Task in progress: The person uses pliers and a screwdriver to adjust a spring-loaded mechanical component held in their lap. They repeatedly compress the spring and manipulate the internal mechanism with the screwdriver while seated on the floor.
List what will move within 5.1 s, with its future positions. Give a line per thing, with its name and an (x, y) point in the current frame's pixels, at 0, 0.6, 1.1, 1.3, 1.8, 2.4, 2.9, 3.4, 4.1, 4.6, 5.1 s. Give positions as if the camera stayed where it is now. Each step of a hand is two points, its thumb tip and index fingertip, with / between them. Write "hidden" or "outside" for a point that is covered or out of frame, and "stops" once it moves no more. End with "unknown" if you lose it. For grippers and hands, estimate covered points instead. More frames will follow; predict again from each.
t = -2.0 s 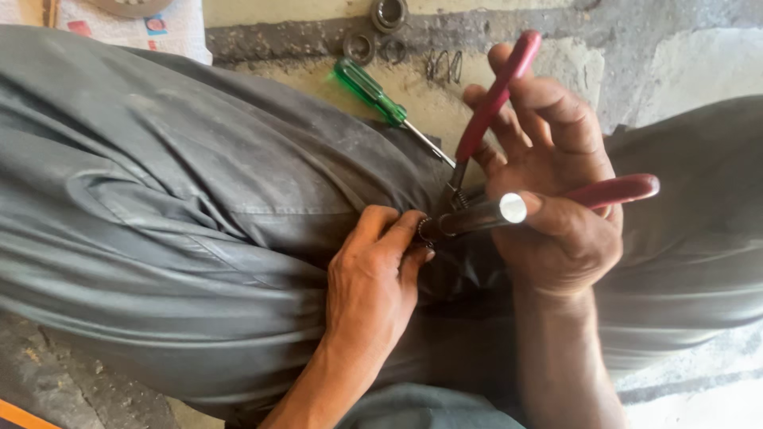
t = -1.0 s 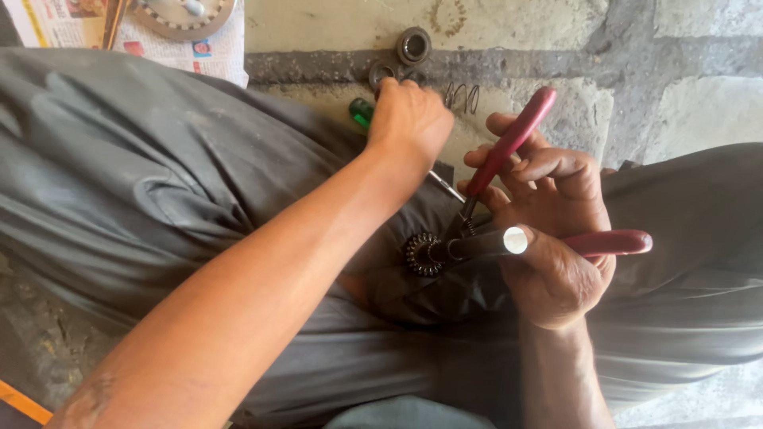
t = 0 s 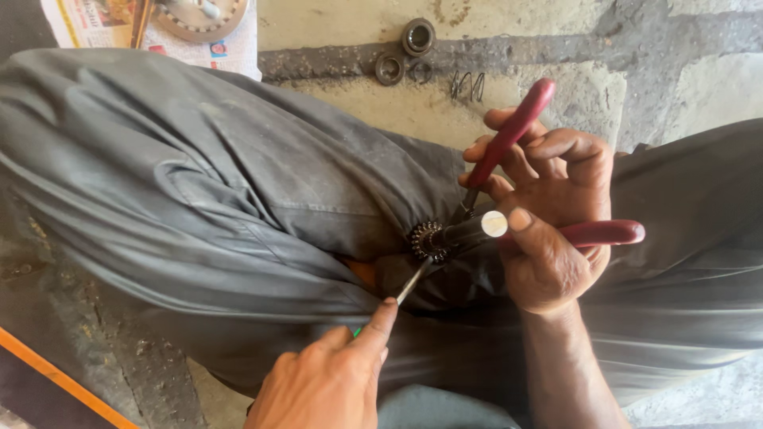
green-handled screwdriver: (379, 316) (391, 318) (395, 322) (400, 339) (362, 291) (355, 290) (408, 330) (396, 308) (410, 316) (466, 379) (483, 406)
red-handled pliers: (513, 200) (531, 196) (530, 192) (528, 196) (526, 196) (510, 197) (530, 193) (538, 189) (545, 190) (536, 189) (536, 194)
steel shaft with gear: (455, 235) (473, 234) (473, 238) (479, 235) (473, 238) (466, 231) (481, 226) (492, 224) (499, 224) (488, 223) (487, 227)
left hand: (377, 362)/(384, 308) (384, 341)/(392, 299) (389, 374)/(389, 313) (397, 361)/(402, 307) (358, 312)/(356, 272) (340, 343)/(357, 281) (391, 377)/(409, 319) (371, 361)/(384, 301) (400, 367)/(400, 308) (450, 420)/(468, 399) outside
right hand: (513, 216)/(547, 155) (530, 215)/(549, 163) (528, 210)/(551, 160) (525, 212)/(551, 163) (524, 215)/(549, 167) (513, 213)/(546, 162) (523, 212)/(546, 171) (539, 210)/(549, 166) (548, 204)/(556, 164) (539, 205)/(550, 169) (534, 206)/(556, 171)

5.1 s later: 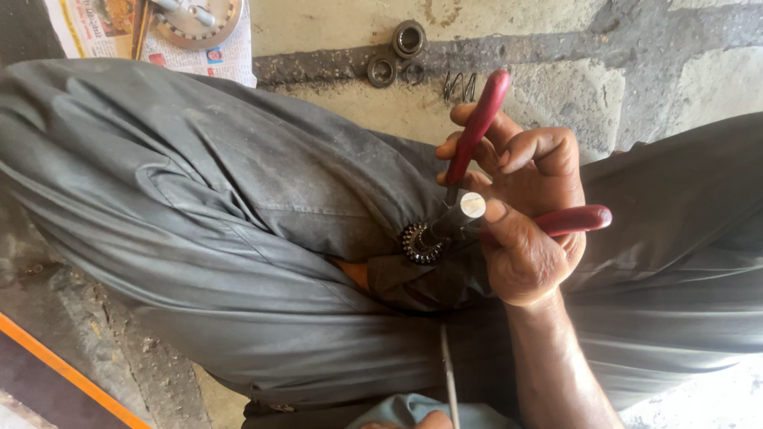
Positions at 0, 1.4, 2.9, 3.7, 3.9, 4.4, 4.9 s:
green-handled screwdriver: (453, 403) (477, 333) (478, 334) (478, 335) (459, 342) (442, 344) (430, 338)
red-handled pliers: (491, 193) (489, 190) (479, 185) stops
steel shaft with gear: (445, 226) (441, 224) (431, 226) (426, 236) (430, 237) (431, 229) (429, 228)
left hand: outside (519, 346)/(506, 321) (520, 340)/(488, 329) (503, 347)/(484, 341) (481, 360)/(476, 343) (474, 386)/(471, 367) (443, 373)/(439, 362)

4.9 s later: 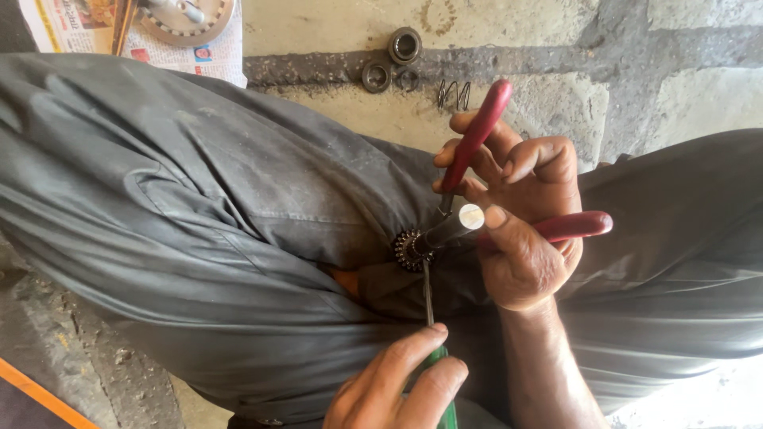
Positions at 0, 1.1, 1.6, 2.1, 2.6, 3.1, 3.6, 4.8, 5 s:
green-handled screwdriver: (434, 346) (401, 403) (346, 318) (320, 277) (316, 250) hidden hidden (375, 251) (414, 247)
red-handled pliers: (490, 198) (500, 191) (497, 197) (490, 206) (492, 208) (486, 207) (490, 215) (520, 208) (518, 215)
steel shaft with gear: (439, 235) (452, 228) (448, 233) (444, 239) (450, 244) (447, 237) (451, 248) (453, 211) (458, 217)
left hand: (447, 381)/(443, 370) (414, 425)/(416, 400) (335, 359)/(337, 314) (310, 306)/(325, 249) (318, 273)/(287, 269) (325, 264)/(308, 274) (316, 255)/(309, 245) (419, 270)/(381, 234) (448, 251)/(422, 225)
right hand: (491, 213)/(512, 179) (503, 205)/(522, 174) (500, 214)/(523, 178) (502, 216)/(527, 183) (513, 239)/(533, 199) (510, 240)/(528, 207) (510, 245)/(531, 212) (512, 237)/(538, 190) (511, 238)/(537, 191)

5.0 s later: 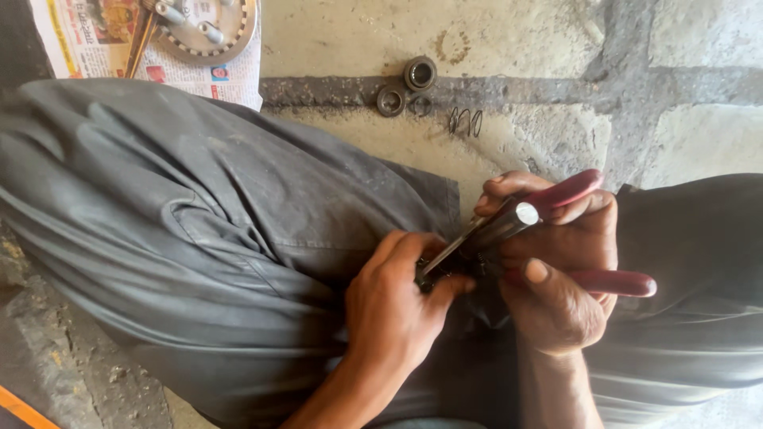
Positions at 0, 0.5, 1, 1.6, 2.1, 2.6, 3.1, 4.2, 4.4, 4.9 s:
green-handled screwdriver: (429, 269) (412, 261) (418, 263) (411, 267) (409, 270) (410, 265) (410, 261) (414, 257) (413, 259) (406, 264)
red-handled pliers: (542, 244) (566, 244) (557, 265) (545, 257) (538, 257) (524, 273) (536, 266) (520, 272) (536, 274) (518, 282)
steel shaft with gear: (477, 242) (450, 238) (453, 249) (448, 250) (454, 251) (459, 249) (457, 247) (458, 239) (457, 238) (447, 239)
left hand: (463, 273)/(436, 247) (448, 266)/(446, 242) (445, 269)/(444, 244) (436, 273)/(439, 244) (434, 273)/(437, 248) (436, 276)/(433, 245) (435, 274)/(435, 243) (432, 268)/(433, 238) (432, 269)/(434, 239) (439, 269)/(437, 244)
right hand: (537, 267)/(559, 222) (575, 248)/(601, 186) (577, 270)/(602, 197) (579, 257)/(596, 195) (560, 237)/(651, 209) (560, 295)/(595, 235) (590, 262)/(633, 210) (585, 277)/(592, 207) (644, 313)/(645, 206) (542, 245)/(548, 239)

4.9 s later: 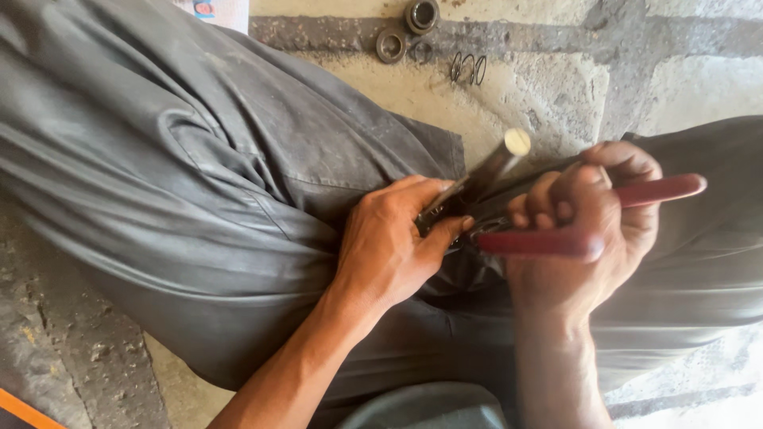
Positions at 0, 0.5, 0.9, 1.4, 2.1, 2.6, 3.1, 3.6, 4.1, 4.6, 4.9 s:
green-handled screwdriver: (429, 214) (439, 193) (433, 196) (443, 205) (467, 202) (431, 186) (432, 190) (443, 189) stops
red-handled pliers: (558, 222) (571, 188) (543, 174) (552, 170) (552, 153) (582, 181) (570, 190) (563, 175) (572, 184) (559, 207) (563, 203)
steel shaft with gear: (475, 186) (458, 187) (447, 200) (451, 211) (474, 214) (474, 186) (482, 193) (495, 192) (498, 190) stops
left hand: (465, 219)/(463, 192) (497, 237)/(491, 195) (492, 220)/(472, 194) (487, 211)/(481, 178) (491, 227)/(490, 191) (492, 216)/(463, 176) (496, 221)/(469, 187) (505, 220)/(475, 181) (499, 216)/(474, 181) (503, 218)/(474, 183) (510, 224)/(478, 184)
right hand: (586, 180)/(594, 172) (601, 145)/(612, 143) (569, 127)/(572, 123) (604, 135)/(608, 120) (569, 161)/(573, 104) (630, 164)/(638, 92) (599, 174)/(608, 118) (586, 155)/(623, 106) (586, 176)/(663, 112) (563, 209)/(690, 164) (603, 218)/(651, 150)

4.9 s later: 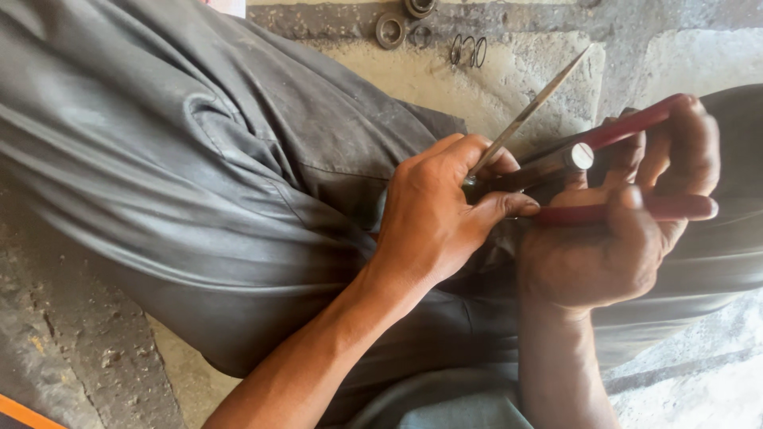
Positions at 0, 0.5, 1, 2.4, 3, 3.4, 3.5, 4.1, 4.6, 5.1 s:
green-handled screwdriver: (475, 173) (478, 173) (477, 175) (480, 190) (479, 190) (478, 193) (477, 187) stops
red-handled pliers: (590, 181) (589, 166) (593, 191) (592, 170) (591, 152) (589, 159) (592, 154) (596, 167) (586, 171) (586, 168)
left hand: (538, 204)/(504, 168) (538, 203)/(508, 167) (529, 212)/(505, 175) (527, 204)/(519, 180) (530, 209)/(523, 172) (527, 211)/(523, 176) (526, 209)/(523, 171) (527, 205)/(522, 168) (519, 199)/(517, 169) (523, 199)/(518, 169)
right hand: (630, 194)/(676, 126) (688, 150)/(642, 134) (644, 186)/(650, 159) (607, 147)/(663, 120) (611, 150)/(685, 84) (611, 156)/(670, 105) (619, 154)/(686, 91) (621, 157)/(655, 94) (600, 176)/(666, 90) (605, 126)/(662, 87)

